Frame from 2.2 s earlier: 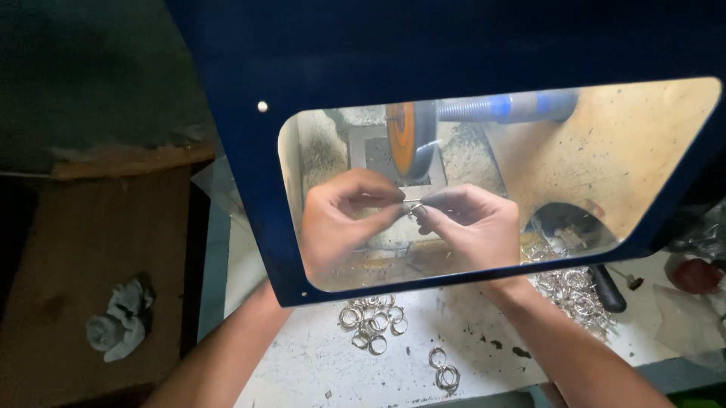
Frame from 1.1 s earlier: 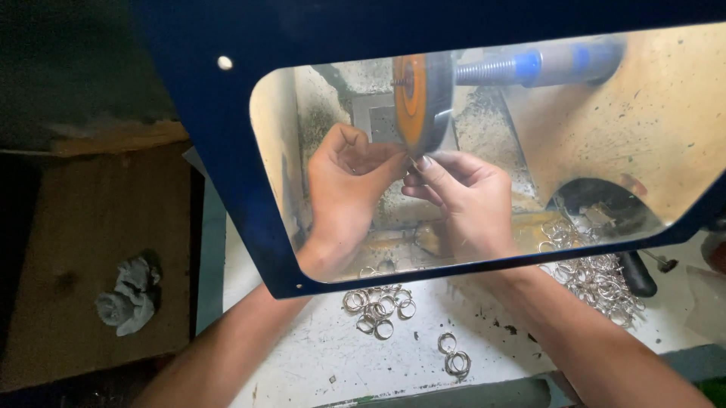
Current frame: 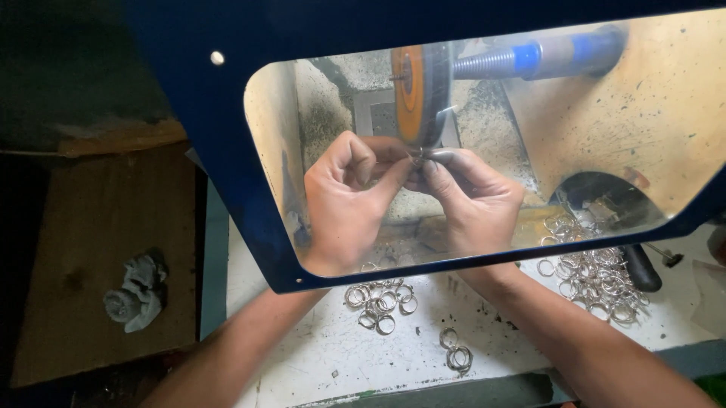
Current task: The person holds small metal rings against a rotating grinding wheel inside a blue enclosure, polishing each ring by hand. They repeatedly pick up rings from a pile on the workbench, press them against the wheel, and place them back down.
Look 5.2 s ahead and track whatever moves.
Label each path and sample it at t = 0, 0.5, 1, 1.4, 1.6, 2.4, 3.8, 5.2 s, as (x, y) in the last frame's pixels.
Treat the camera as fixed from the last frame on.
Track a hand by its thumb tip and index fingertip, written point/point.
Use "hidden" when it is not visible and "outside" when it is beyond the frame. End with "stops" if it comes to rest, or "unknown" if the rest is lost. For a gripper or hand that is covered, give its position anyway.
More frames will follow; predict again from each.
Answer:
silver metal ring: (419, 159) (409, 165) (413, 176) (408, 167) (413, 163) (415, 164) (407, 166) (414, 163)
left hand: (411, 160)/(372, 186) (410, 171)/(374, 164) (404, 176)/(366, 175) (402, 173)/(383, 159) (408, 175)/(398, 163) (403, 165)/(396, 169) (399, 157)/(359, 166) (413, 164)/(376, 141)
right hand: (426, 159)/(422, 152) (416, 167)/(417, 162) (413, 175)/(428, 173) (409, 165)/(415, 170) (412, 161)/(415, 163) (419, 160)/(420, 155) (410, 160)/(413, 166) (421, 166)/(416, 169)

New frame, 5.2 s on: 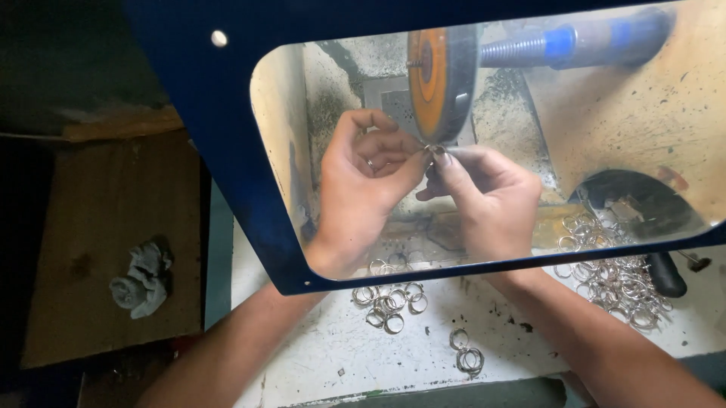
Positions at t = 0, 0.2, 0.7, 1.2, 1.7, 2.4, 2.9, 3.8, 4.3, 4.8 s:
silver metal ring: (432, 154) (428, 153) (420, 150) (430, 159) (424, 154) (441, 194) (444, 328) stops
silver metal ring: hidden hidden hidden hidden hidden hidden hidden hidden (418, 283) (438, 172)
left hand: (430, 155)/(392, 131) (421, 148)/(387, 129) (421, 146)/(381, 136) (429, 149)/(391, 143) (417, 148)/(382, 140) (411, 171)/(390, 139) (394, 161)/(396, 141) (386, 158)/(396, 143) (402, 150)/(396, 146) (431, 182)/(428, 165)
right hand: (439, 158)/(433, 161) (433, 145)/(426, 156) (426, 149)/(425, 151) (431, 150)/(430, 152) (425, 147)/(429, 148) (463, 193)/(442, 198) (452, 316)/(443, 323) (425, 291)/(437, 292) (414, 276)/(413, 275) (432, 176)/(443, 163)

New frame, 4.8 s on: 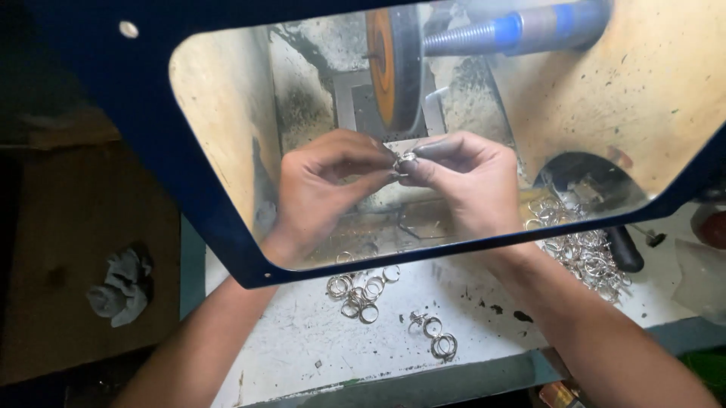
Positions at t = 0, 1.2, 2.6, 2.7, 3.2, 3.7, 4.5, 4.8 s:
silver metal ring: (402, 165) (394, 142) (392, 151) (395, 150) (393, 140) (392, 137) (392, 157) (398, 163)
left hand: (394, 176)/(389, 159) (386, 141)/(356, 134) (384, 162)/(351, 170) (386, 158)/(354, 167) (388, 137)/(348, 131) (385, 136)/(355, 134) (386, 163)/(363, 146) (396, 167)/(375, 138)
right hand: (397, 170)/(407, 156) (392, 141)/(399, 147) (403, 157)/(405, 155) (404, 158)/(407, 151) (399, 142)/(401, 138) (395, 138)/(401, 137) (376, 209)/(401, 159) (401, 172)/(403, 167)

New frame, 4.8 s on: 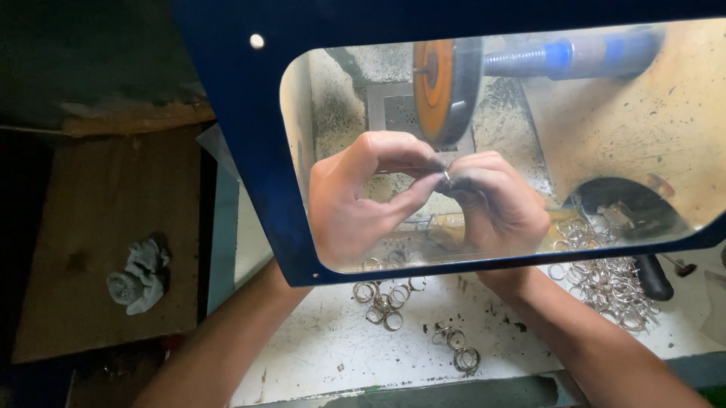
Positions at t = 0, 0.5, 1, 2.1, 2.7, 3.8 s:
silver metal ring: (446, 177) (442, 158) (431, 157) (437, 153) (440, 158) (455, 320)
left hand: (443, 181)/(428, 152) (432, 156)/(400, 139) (426, 148)/(399, 140) (431, 149)/(408, 147) (432, 156)/(408, 147) (411, 153)/(395, 155)
right hand: (445, 186)/(447, 181) (436, 165)/(443, 159) (434, 155)/(433, 157) (433, 158)/(437, 161) (435, 153)/(437, 166) (428, 231)/(432, 229)

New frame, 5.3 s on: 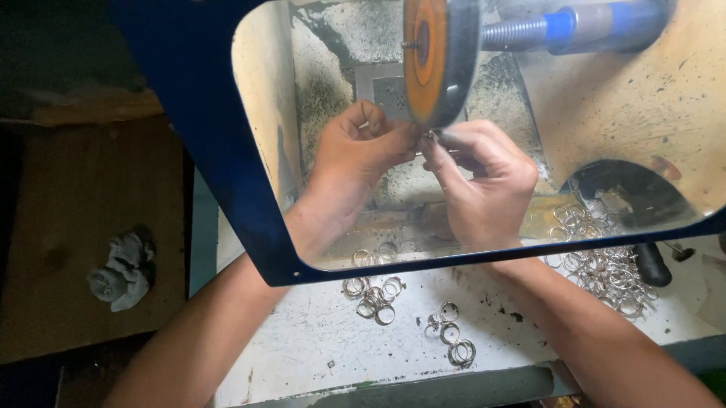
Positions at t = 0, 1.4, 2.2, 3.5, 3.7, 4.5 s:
left hand: (421, 131)/(383, 136) (421, 134)/(397, 143) (423, 135)/(398, 144) (424, 137)/(400, 146) (422, 134)/(394, 146) (413, 152)/(400, 138)
right hand: (425, 138)/(429, 134) (425, 147)/(430, 141) (431, 136)/(432, 152) (429, 135)/(431, 154) (429, 135)/(430, 160) (439, 148)/(425, 145)

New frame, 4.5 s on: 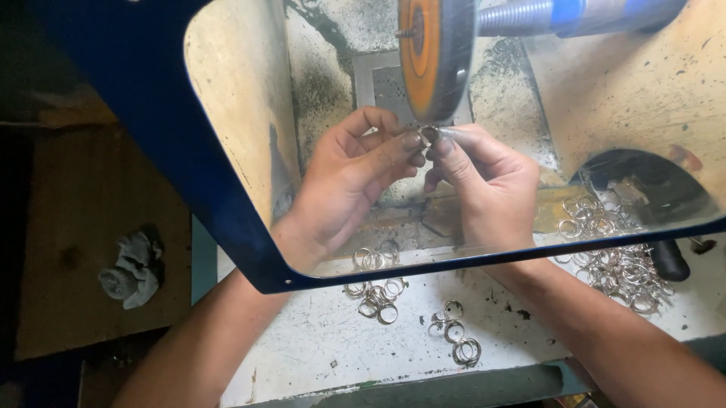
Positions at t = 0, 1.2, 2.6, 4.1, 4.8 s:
silver metal ring: (428, 136) (432, 161) (436, 162) (441, 200) (466, 323)
left hand: (411, 148)/(397, 132) (410, 165)/(420, 148) (421, 170)/(422, 160) (410, 158)/(420, 162) (399, 133)/(415, 151)
right hand: (439, 142)/(425, 138) (440, 169)/(423, 152) (438, 159)/(441, 166) (440, 201)/(437, 210) (396, 265)/(394, 252)

